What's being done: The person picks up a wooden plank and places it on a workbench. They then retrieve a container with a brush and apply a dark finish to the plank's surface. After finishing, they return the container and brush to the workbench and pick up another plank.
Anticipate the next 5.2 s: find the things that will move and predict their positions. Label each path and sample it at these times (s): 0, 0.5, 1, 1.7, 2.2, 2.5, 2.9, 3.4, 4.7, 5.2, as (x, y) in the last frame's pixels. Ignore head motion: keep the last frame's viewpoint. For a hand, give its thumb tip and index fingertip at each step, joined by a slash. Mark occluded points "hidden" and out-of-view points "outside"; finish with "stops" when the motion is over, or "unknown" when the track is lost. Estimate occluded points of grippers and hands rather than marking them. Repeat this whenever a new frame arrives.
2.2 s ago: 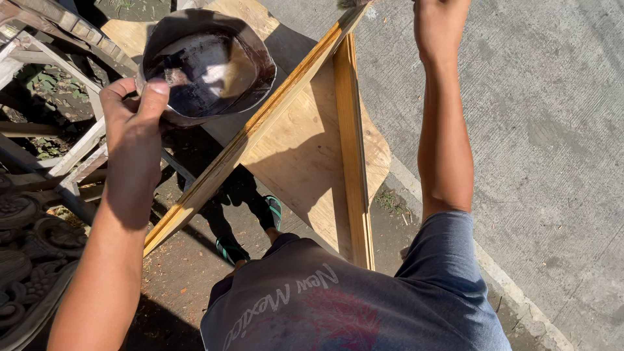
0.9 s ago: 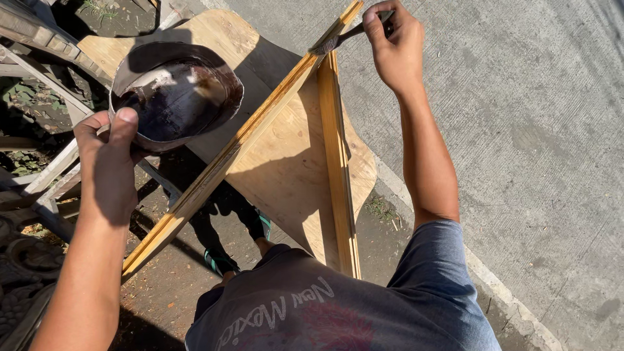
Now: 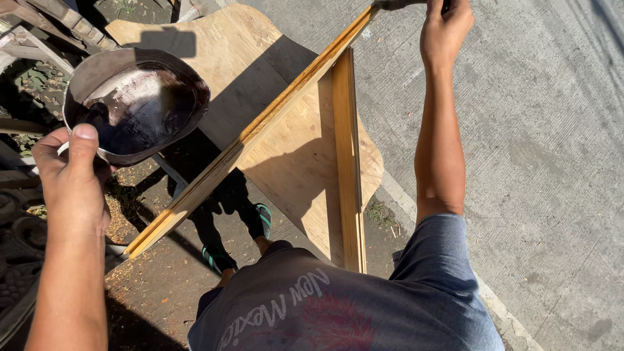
cut-off plastic container: (136, 105) (95, 133) (55, 201) (67, 245) (66, 305) (236, 293) (318, 298) (339, 317) outside (373, 323)
small paintbrush: (402, 3) (329, 83) (266, 165) (173, 215) (295, 185) (351, 274) (371, 283) (374, 272) (365, 255) (387, 251)
small white lighter: hidden hidden hidden (227, 211) (328, 264) (392, 298) (405, 277) (404, 259) hidden (410, 217)
left hand: (85, 125)/(69, 129) (32, 170)/(31, 172) outside (22, 293)/(11, 275) outside/(7, 350) (195, 337)/(179, 319) (300, 332)/(273, 315) (341, 341)/(302, 342) outside outside
right hand: outside/(435, 8) (347, 75)/(349, 77) (292, 163)/(295, 157) (198, 203)/(201, 196) (333, 190)/(326, 182) (399, 274)/(392, 263) (384, 277)/(382, 268) (384, 262)/(381, 257) (366, 242)/(379, 234) (399, 234)/(392, 227)

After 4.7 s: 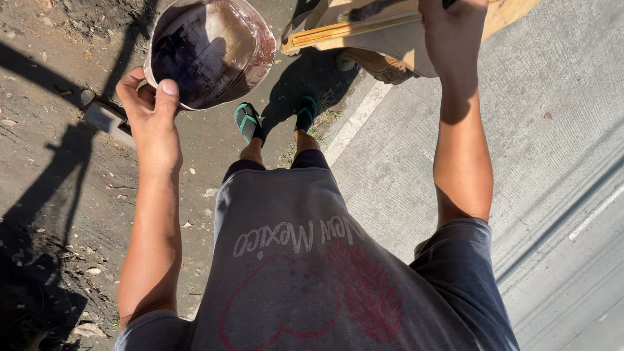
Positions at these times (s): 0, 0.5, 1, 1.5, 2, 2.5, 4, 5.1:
cut-off plastic container: (211, 53) (276, 39) (293, 37) (238, 55) (220, 60) (260, 33) outside outside
small paintbrush: (380, 6) outside (404, 11) outside (372, 34) (507, 4) (473, 24) (518, 10)
small white lighter: hidden (504, 6) (441, 44) hidden hidden hidden hidden hidden
left hand: (166, 82)/(147, 75) (243, 68)/(209, 58) (268, 69)/(230, 61) (208, 90)/(181, 84) (188, 99)/(166, 91) (226, 59)/(195, 49) (331, 6)/outside outside
right hand: outside/(418, 16) outside outside outside (394, 33)/(394, 23) outside (483, 21)/(490, 14) (554, 7)/(548, 3)

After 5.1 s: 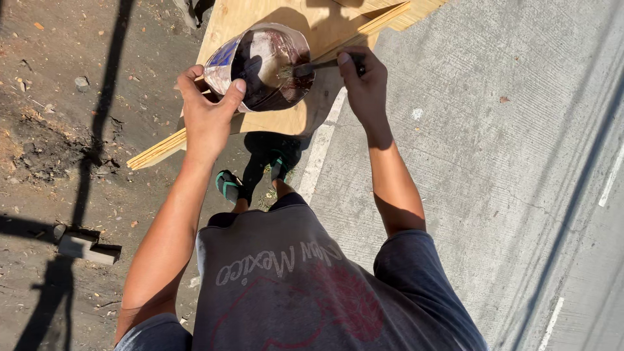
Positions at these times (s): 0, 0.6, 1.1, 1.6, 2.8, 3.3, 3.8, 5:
cut-off plastic container: (261, 67) (279, 33) (256, 42) (236, 52) (204, 74) (173, 95) (132, 137) (75, 201)
small paintbrush: (320, 65) (383, 34) (432, 9) hidden (405, 15) hidden hidden (350, 38)
left hand: (240, 85)/(203, 71) (254, 47)/(223, 41) (228, 59)/(196, 53) (210, 68)/(180, 64) (177, 92)/(149, 93) (145, 125)/(138, 109) (104, 174)/(89, 176) (35, 256)/(47, 230)
right hand: (344, 54)/(343, 51) (455, 10)/(450, 15) outside/(433, 9) unknown

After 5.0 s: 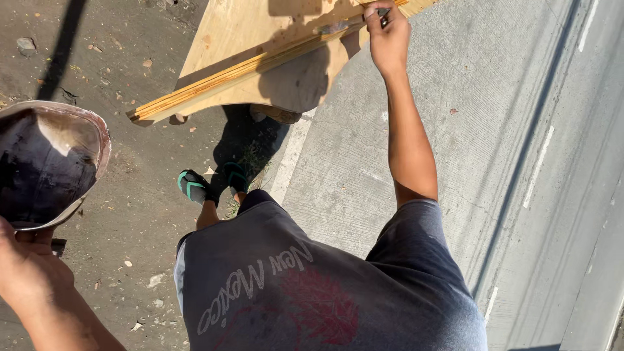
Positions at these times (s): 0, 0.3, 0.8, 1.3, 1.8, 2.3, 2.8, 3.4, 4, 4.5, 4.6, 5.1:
cut-off plastic container: (47, 164) (70, 159) (119, 104) (160, 92) (155, 85) outside outside outside outside outside outside outside
small paintbrush: (351, 24) hidden hidden hidden (235, 74) outside outside outside outside outside outside outside
small white lighter: hidden hidden hidden hidden hidden hidden hidden hidden (209, 179) (148, 178) (161, 177) (118, 153)
left hand: outside/(7, 197) (15, 218)/(26, 190) (83, 153)/(62, 142) (125, 130)/(110, 122) (109, 117)/(89, 112) outside outside outside outside outside outside outside
right hand: (369, 10)/(370, 15) outside/(444, 7) outside (498, 10)/(495, 11) (261, 75)/(259, 56) outside outside outside (229, 168)/(225, 154) (164, 175)/(149, 167) (159, 172)/(155, 164) (141, 158)/(125, 146)

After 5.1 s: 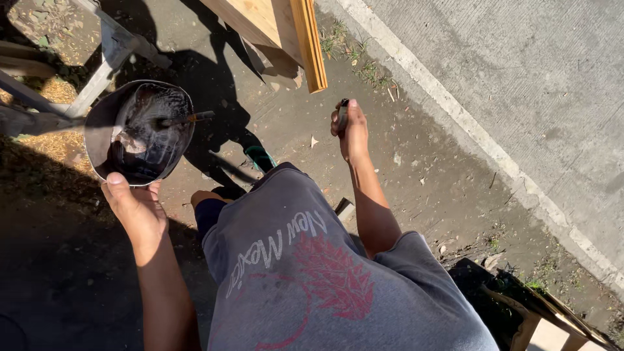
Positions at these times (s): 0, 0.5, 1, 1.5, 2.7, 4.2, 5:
cut-off plastic container: (139, 133) (99, 109) (89, 105) (43, 143) outside outside outside
small paintbrush: (183, 120) (151, 115) (138, 111) (84, 144) (28, 177) outside outside
small white lighter: (342, 116) (329, 109) (313, 127) (33, 5) hidden hidden hidden
left hand: (110, 178)/(113, 159) (41, 139)/(54, 120) (30, 134)/(49, 122) outside outside outside outside
right hand: (353, 101)/(337, 110) (343, 92)/(329, 101) (326, 117)/(308, 118) outside/(29, 9) (226, 208)/(205, 225) (88, 275)/(116, 272) (88, 281)/(116, 277)

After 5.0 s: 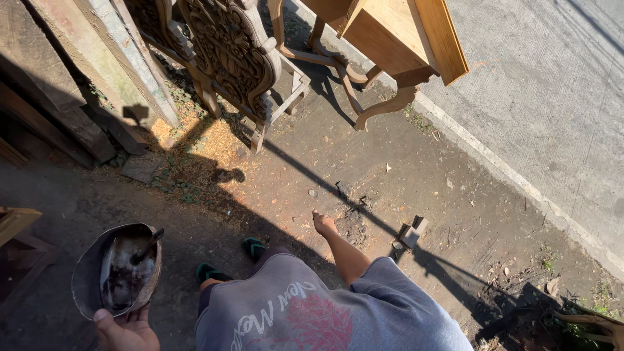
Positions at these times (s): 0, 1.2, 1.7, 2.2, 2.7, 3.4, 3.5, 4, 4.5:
cut-off plastic container: (118, 272) outside outside outside outside hidden hidden hidden hidden
small paintbrush: (148, 246) outside outside outside outside hidden hidden hidden hidden
left hand: (93, 313)/(101, 298) outside outside outside outside unknown
right hand: (312, 206)/(315, 217) (140, 215)/(166, 221) (11, 271)/(33, 267) outside outside outside outside outside outside

